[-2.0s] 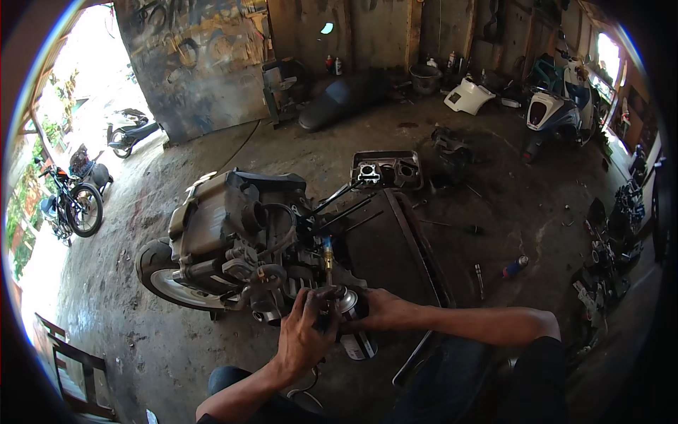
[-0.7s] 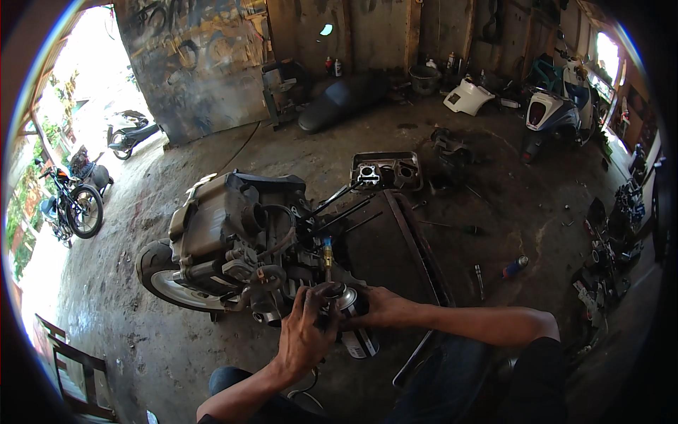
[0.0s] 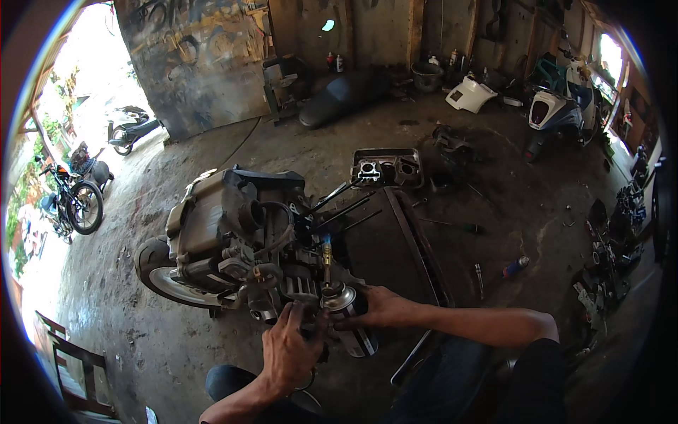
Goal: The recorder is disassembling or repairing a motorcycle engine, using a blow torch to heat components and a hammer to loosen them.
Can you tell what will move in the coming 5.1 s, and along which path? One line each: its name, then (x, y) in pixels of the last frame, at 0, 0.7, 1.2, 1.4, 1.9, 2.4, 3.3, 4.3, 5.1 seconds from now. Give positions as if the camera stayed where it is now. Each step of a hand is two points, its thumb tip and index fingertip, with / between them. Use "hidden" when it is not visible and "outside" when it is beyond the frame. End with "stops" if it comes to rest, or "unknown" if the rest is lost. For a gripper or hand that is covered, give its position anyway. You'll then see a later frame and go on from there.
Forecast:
gas canister blow torch: (343, 310) (342, 309) (332, 310) (322, 313) (325, 317) (331, 316) stops
left hand: (327, 317)/(313, 312) (290, 265)/(275, 261) (303, 269)/(286, 254) (300, 282)/(284, 260) (300, 303)/(289, 304) (323, 317)/(296, 297) (334, 307)/(301, 297) (350, 314)/(312, 293) (344, 317)/(312, 306)
right hand: (340, 326)/(343, 288) (338, 329)/(341, 286) (326, 329)/(335, 289) (313, 330)/(324, 300) (315, 335)/(331, 303) (322, 333)/(338, 307) (329, 328)/(338, 301) (339, 332)/(336, 302) (430, 282)/(415, 261)

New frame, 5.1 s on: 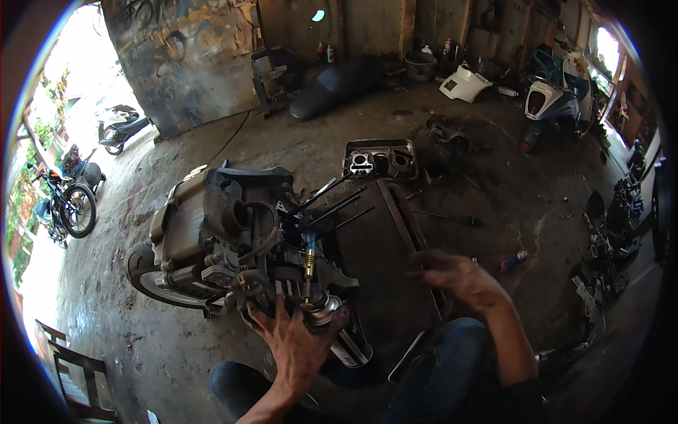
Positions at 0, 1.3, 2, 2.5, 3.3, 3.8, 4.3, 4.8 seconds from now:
dark-handled hammer: hidden hidden (393, 223) (387, 229) (392, 224) (373, 241) (412, 223) (394, 220)
right hand: (431, 282)/(415, 258) (487, 285)/(503, 269) (390, 251)/(389, 250) (381, 260)/(383, 253) (390, 255)/(386, 255) (375, 264)/(378, 259) (401, 250)/(398, 256) (400, 249)/(398, 256)

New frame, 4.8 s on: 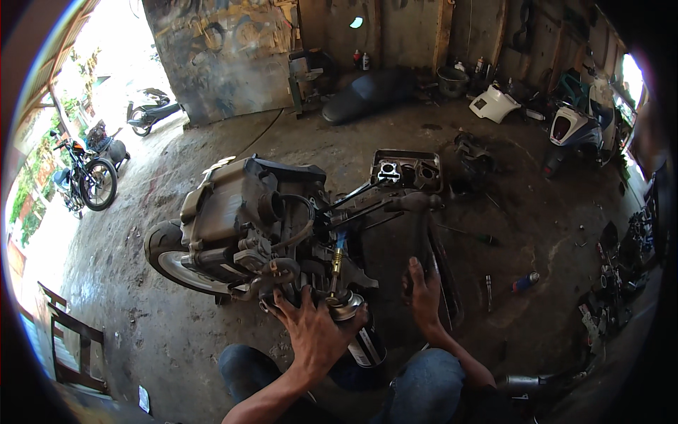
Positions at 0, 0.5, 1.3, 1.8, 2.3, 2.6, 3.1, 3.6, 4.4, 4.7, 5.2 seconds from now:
dark-handled hammer: (413, 229) (406, 221) (393, 225) (387, 233) (400, 224) (408, 227) (408, 233) (389, 247) (411, 240) (402, 239) (438, 223)
right hand: (416, 257)/(414, 264) (401, 256)/(401, 253) (389, 261)/(400, 240) (397, 258)/(397, 253) (395, 257)/(399, 249) (404, 259)/(405, 250) (405, 261)/(404, 260) (395, 267)/(391, 267) (405, 265)/(401, 263) (400, 266)/(394, 269) (428, 260)/(432, 250)

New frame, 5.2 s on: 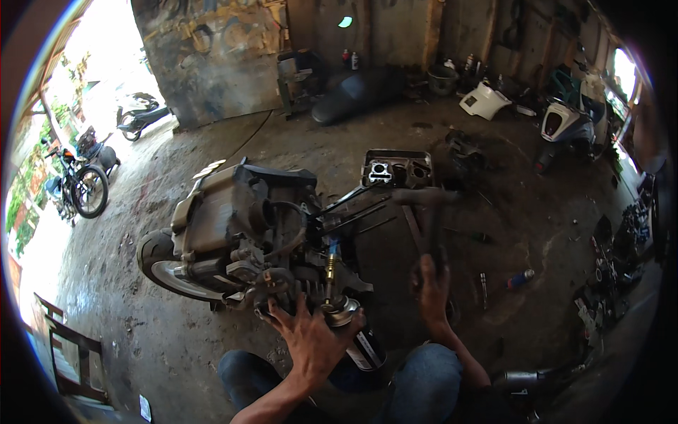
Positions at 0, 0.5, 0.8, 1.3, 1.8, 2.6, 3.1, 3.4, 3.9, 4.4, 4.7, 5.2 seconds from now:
dark-handled hammer: (430, 225) (371, 228) (372, 227) (396, 224) (387, 233) (398, 240) (383, 249) (378, 250) (393, 242) (434, 236) (397, 228) (394, 223)
right hand: (422, 262)/(426, 251) (383, 260)/(386, 247) (387, 258)/(389, 250) (393, 258)/(395, 251) (390, 264)/(391, 252) (400, 264)/(395, 266) (390, 268)/(387, 276) (392, 268)/(390, 271) (392, 269)/(388, 266) (423, 264)/(420, 262) (406, 257)/(404, 262) (396, 256)/(393, 254)

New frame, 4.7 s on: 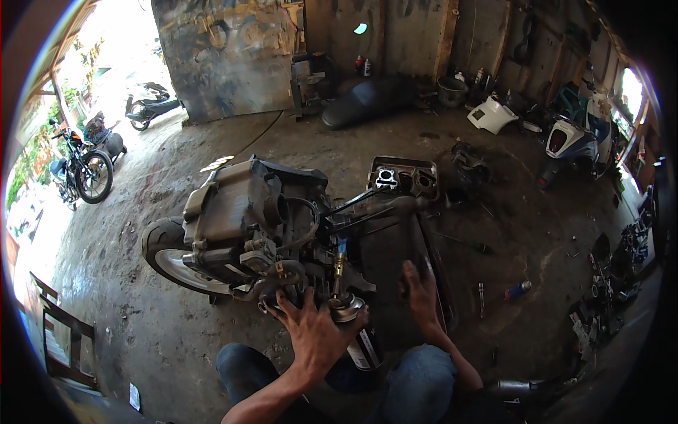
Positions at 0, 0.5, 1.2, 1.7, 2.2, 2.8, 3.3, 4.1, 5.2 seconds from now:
dark-handled hammer: (406, 232) (403, 226) (398, 227) (409, 223) (385, 230) (392, 234) (419, 238) (421, 240) (406, 245)
right hand: (413, 260)/(410, 265) (403, 259)/(399, 257) (401, 257)/(404, 249) (400, 258)/(400, 251) (393, 259)/(395, 249) (395, 264)/(400, 251) (416, 264)/(412, 272) (414, 266)/(411, 268) (403, 272)/(399, 274)

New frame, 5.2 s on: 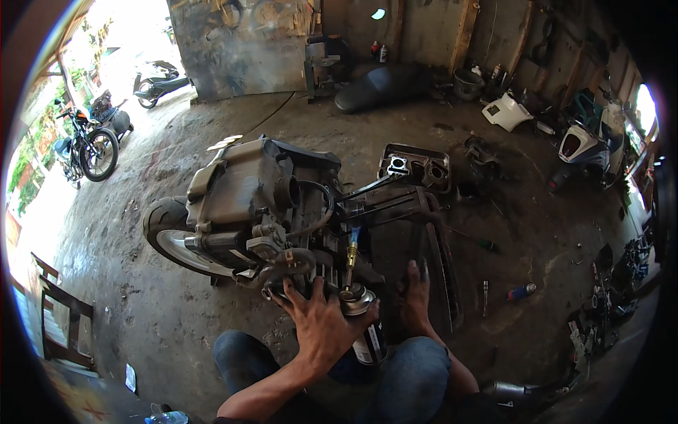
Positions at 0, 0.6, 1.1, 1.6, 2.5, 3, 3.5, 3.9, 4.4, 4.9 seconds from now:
dark-handled hammer: (414, 237) (450, 232) (420, 216) (404, 219) (405, 217) (452, 238) (399, 231) (409, 228) (398, 239) (406, 238)
right hand: (409, 265)/(404, 266) (448, 261)/(441, 261) (419, 247)/(417, 245) (408, 249)/(406, 258) (403, 250)/(401, 245) (442, 257)/(431, 259) (410, 256)/(405, 259) (408, 255)/(402, 263) (413, 257)/(404, 261) (407, 258)/(393, 265)

